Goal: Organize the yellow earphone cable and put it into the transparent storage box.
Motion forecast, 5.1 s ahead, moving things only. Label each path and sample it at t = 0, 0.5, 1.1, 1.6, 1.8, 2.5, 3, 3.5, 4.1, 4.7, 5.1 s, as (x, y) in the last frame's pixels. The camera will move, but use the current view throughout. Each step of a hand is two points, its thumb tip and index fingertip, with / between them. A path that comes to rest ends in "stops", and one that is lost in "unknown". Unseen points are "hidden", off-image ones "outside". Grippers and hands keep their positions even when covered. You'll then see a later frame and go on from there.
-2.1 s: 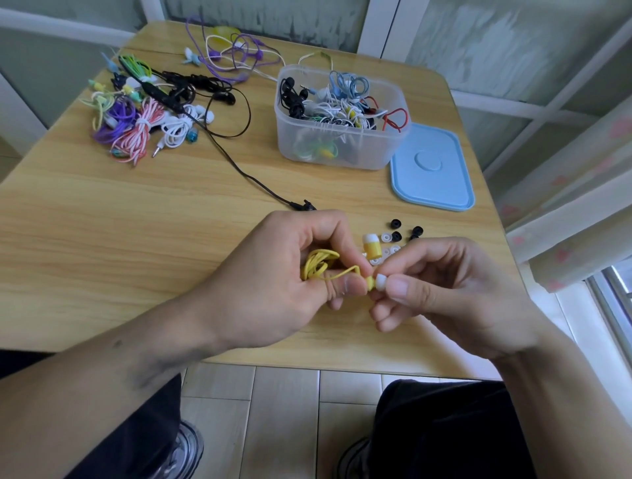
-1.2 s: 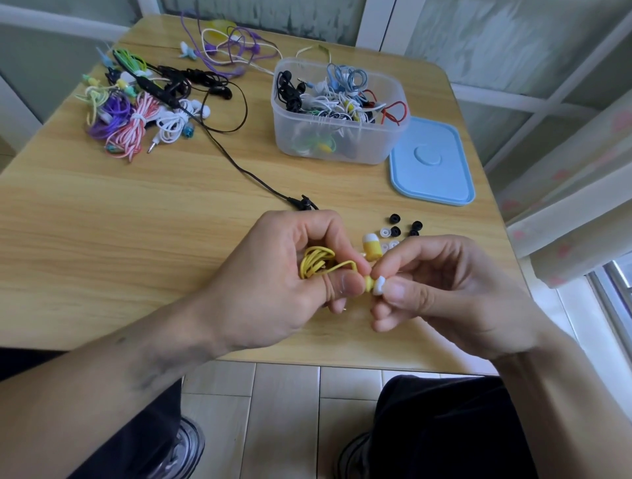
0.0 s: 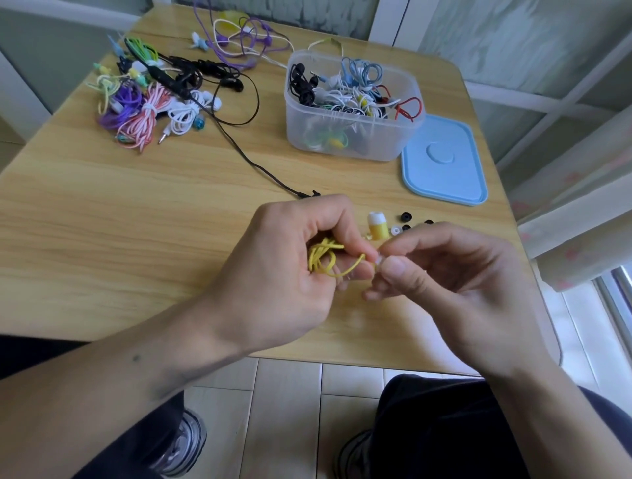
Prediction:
yellow earphones: (327, 257) (325, 247) (323, 255) (324, 262) (323, 258) (325, 270) (325, 258) (316, 240) stops
white silicone ear tip: (379, 261) (381, 252) (375, 259) (375, 267) (375, 275) hidden hidden (380, 266) (376, 253) (371, 246) (365, 252)
left hand: (344, 265)/(364, 263) (374, 253)/(364, 251) (355, 263)/(355, 258) (347, 266)/(357, 265) (375, 269)/(361, 270) (361, 287)/(347, 284) (377, 278)/(355, 277) (362, 255)/(351, 254) (364, 254)/(351, 253) (363, 247)/(347, 246) (357, 252)/(343, 250)
right hand: (386, 265)/(386, 258) (390, 263)/(383, 246) (376, 267)/(369, 255) (374, 280)/(367, 265) (371, 288)/(366, 263) (354, 295)/(375, 293) (364, 274)/(376, 293) (366, 277)/(368, 271) (379, 263)/(361, 244) (383, 258)/(353, 245) (372, 266)/(356, 244)

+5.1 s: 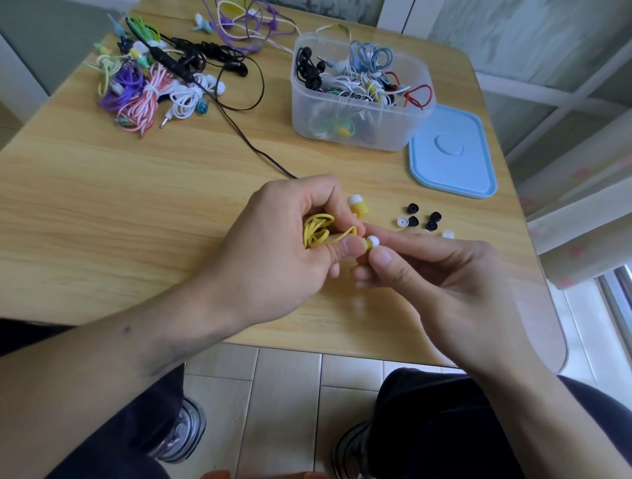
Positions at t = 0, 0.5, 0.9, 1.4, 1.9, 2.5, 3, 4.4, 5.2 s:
yellow earphones: (321, 230) (321, 230) (322, 234) (318, 233) (306, 227) (312, 222) (324, 235) (321, 237) (316, 139)
white silicone ear tip: (372, 242) (378, 241) (371, 248) (370, 245) (360, 236) (362, 242) (374, 266) (369, 218) hidden
left hand: (364, 241)/(350, 239) (366, 245)/(352, 241) (364, 247)/(354, 244) (365, 237)/(351, 239) (356, 229)/(342, 238) (360, 236)/(345, 236) (372, 259)/(357, 257) (359, 214)/(356, 214) (371, 48)/(354, 71)
right hand: (379, 256)/(363, 233) (385, 255)/(364, 234) (375, 261)/(358, 237) (363, 254)/(361, 235) (359, 245)/(364, 223) (357, 255)/(351, 232) (365, 281)/(377, 255) (379, 223)/(370, 216) (436, 159)/(435, 153)

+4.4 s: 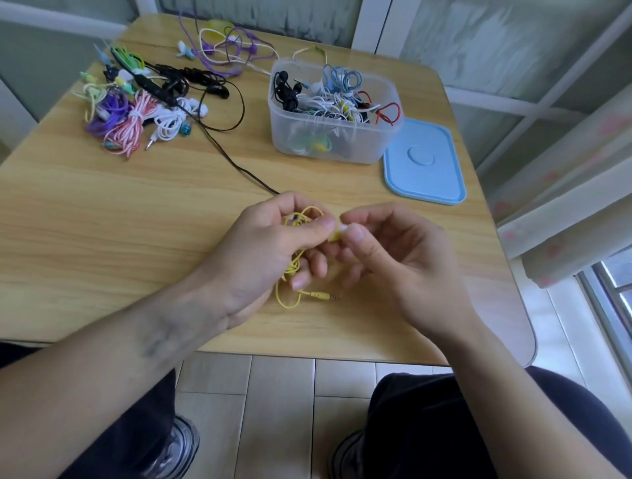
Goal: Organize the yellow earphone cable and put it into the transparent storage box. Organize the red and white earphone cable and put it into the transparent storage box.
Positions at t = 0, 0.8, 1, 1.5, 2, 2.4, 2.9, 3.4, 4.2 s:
yellow earphones: (301, 247) (292, 156) (290, 135) (285, 83) stops
red and white earphones: (131, 122) (131, 122) (131, 122) (131, 122) (131, 122) (138, 79) (178, 66) (272, 127) (242, 133)
left hand: (333, 225)/(330, 225) (341, 72)/(327, 92) (334, 35)/(319, 52) (215, 58)/(218, 46) (142, 136)/(112, 117) (129, 78)/(133, 61) (167, 68)/(185, 82) (255, 127)/(289, 137) (265, 138)/(279, 141)
right hand: (351, 232)/(344, 226) (403, 172)/(401, 166) (404, 171)/(402, 166) (395, 175)/(393, 170) (379, 177)/(377, 172) (379, 176)/(376, 172) (326, 168)/(323, 153) (257, 203)/(257, 192) (350, 190)/(344, 195)

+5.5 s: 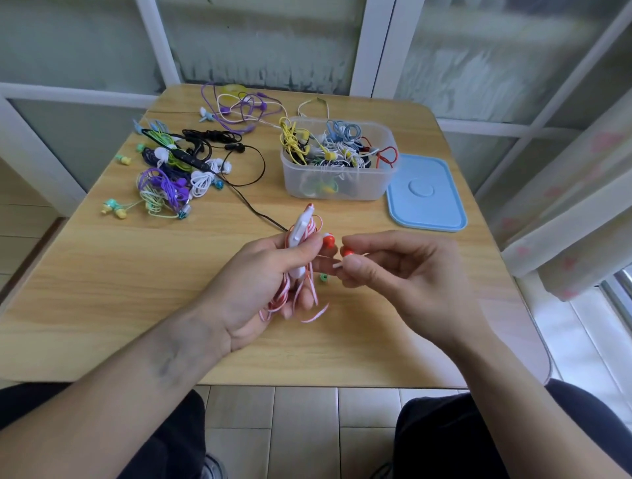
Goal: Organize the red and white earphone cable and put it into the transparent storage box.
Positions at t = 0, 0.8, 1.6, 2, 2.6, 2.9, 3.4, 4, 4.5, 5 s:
red and white earphones: (298, 257) (310, 264) (320, 278) (321, 274) (322, 274) (321, 272) (318, 272) (331, 285) (334, 294) (331, 285)
white silicone ear tip: (434, 292) (434, 292) (449, 283) (433, 273) (387, 275) (363, 276) (356, 280) (366, 288) (370, 302) (367, 293)
left hand: (325, 240)/(334, 254) (340, 266)/(347, 266) (341, 273)/(349, 282) (345, 271)/(341, 295) (352, 262)/(342, 295) (348, 258)/(349, 280) (349, 260)/(345, 292) (365, 282)/(357, 312) (359, 295)/(348, 324) (355, 282)/(344, 309)
right hand: (348, 268)/(345, 246) (421, 265)/(417, 263) (446, 284)/(455, 288) (425, 270)/(424, 268) (357, 280)/(363, 271) (356, 292)/(361, 266) (355, 287)/(360, 276) (370, 293)/(360, 287) (369, 309)/(364, 291) (368, 300)/(366, 281)

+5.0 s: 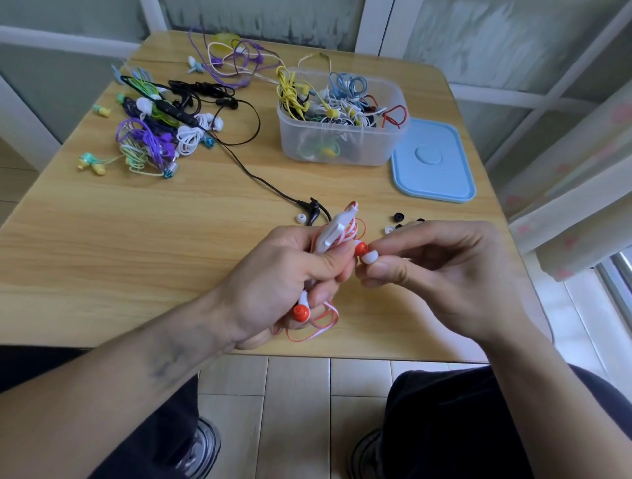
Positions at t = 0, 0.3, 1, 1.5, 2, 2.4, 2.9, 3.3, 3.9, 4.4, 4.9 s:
red and white earphones: (330, 247) (331, 251) (333, 256) (328, 241) (327, 246) (336, 246) (326, 239) (339, 237) (333, 240) (333, 254) (318, 226)
white silicone ear tip: (370, 257) (368, 262) (367, 261) hidden hidden hidden (355, 242) (359, 242) (365, 241) (357, 232) (349, 222)
left hand: (357, 247)/(343, 276) (357, 256)/(347, 283) (358, 261)/(355, 289) (347, 242)/(365, 259) (353, 242)/(342, 275) (356, 251)/(367, 272) (352, 237)/(340, 266) (357, 241)/(365, 261) (362, 251)/(343, 271) (354, 268)/(336, 288) (357, 225)/(343, 252)
right hand: (370, 268)/(368, 247) (368, 274)/(366, 254) (365, 267)/(358, 252) (368, 250)/(355, 236) (356, 252)/(355, 240) (361, 251)/(345, 242) (358, 247)/(353, 228) (361, 235)/(354, 230) (377, 245)/(357, 240) (365, 264)/(350, 257) (396, 215)/(394, 197)

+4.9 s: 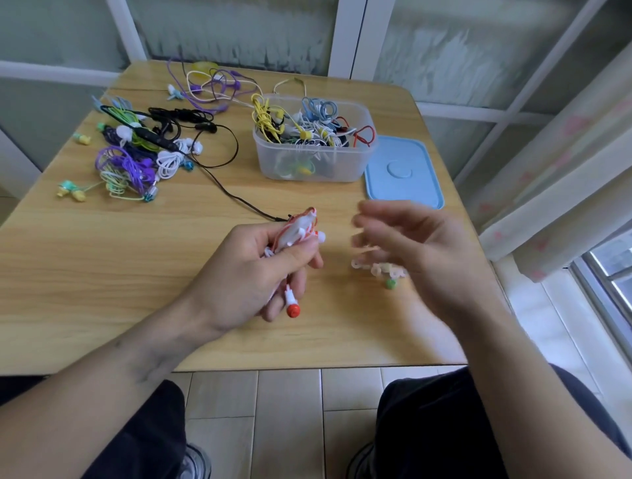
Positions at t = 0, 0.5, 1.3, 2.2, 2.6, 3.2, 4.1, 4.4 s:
red and white earphones: (291, 242) (281, 240) (276, 240) (295, 254) (296, 247) (290, 246) (290, 243) (291, 241)
white silicone ear tip: (321, 237) (309, 217) (306, 212) (332, 238) (326, 238) (317, 237) (315, 232) hidden
white silicone ear tip: hidden hidden hidden (353, 248) (352, 246) (340, 261) (347, 247) (338, 251)
left hand: (328, 240)/(317, 265) (325, 254)/(319, 240) (316, 240)/(317, 223) (325, 244)/(334, 256) (331, 256)/(334, 254) (313, 225)/(316, 263) (331, 265)/(320, 252) (334, 251)/(319, 250)
right hand: (366, 228)/(363, 211) (398, 251)/(383, 253) (413, 226)/(413, 235) (360, 263)/(349, 249) (361, 257)/(348, 244) (342, 265)/(338, 256) (349, 257)/(342, 241) (345, 260)/(338, 250)

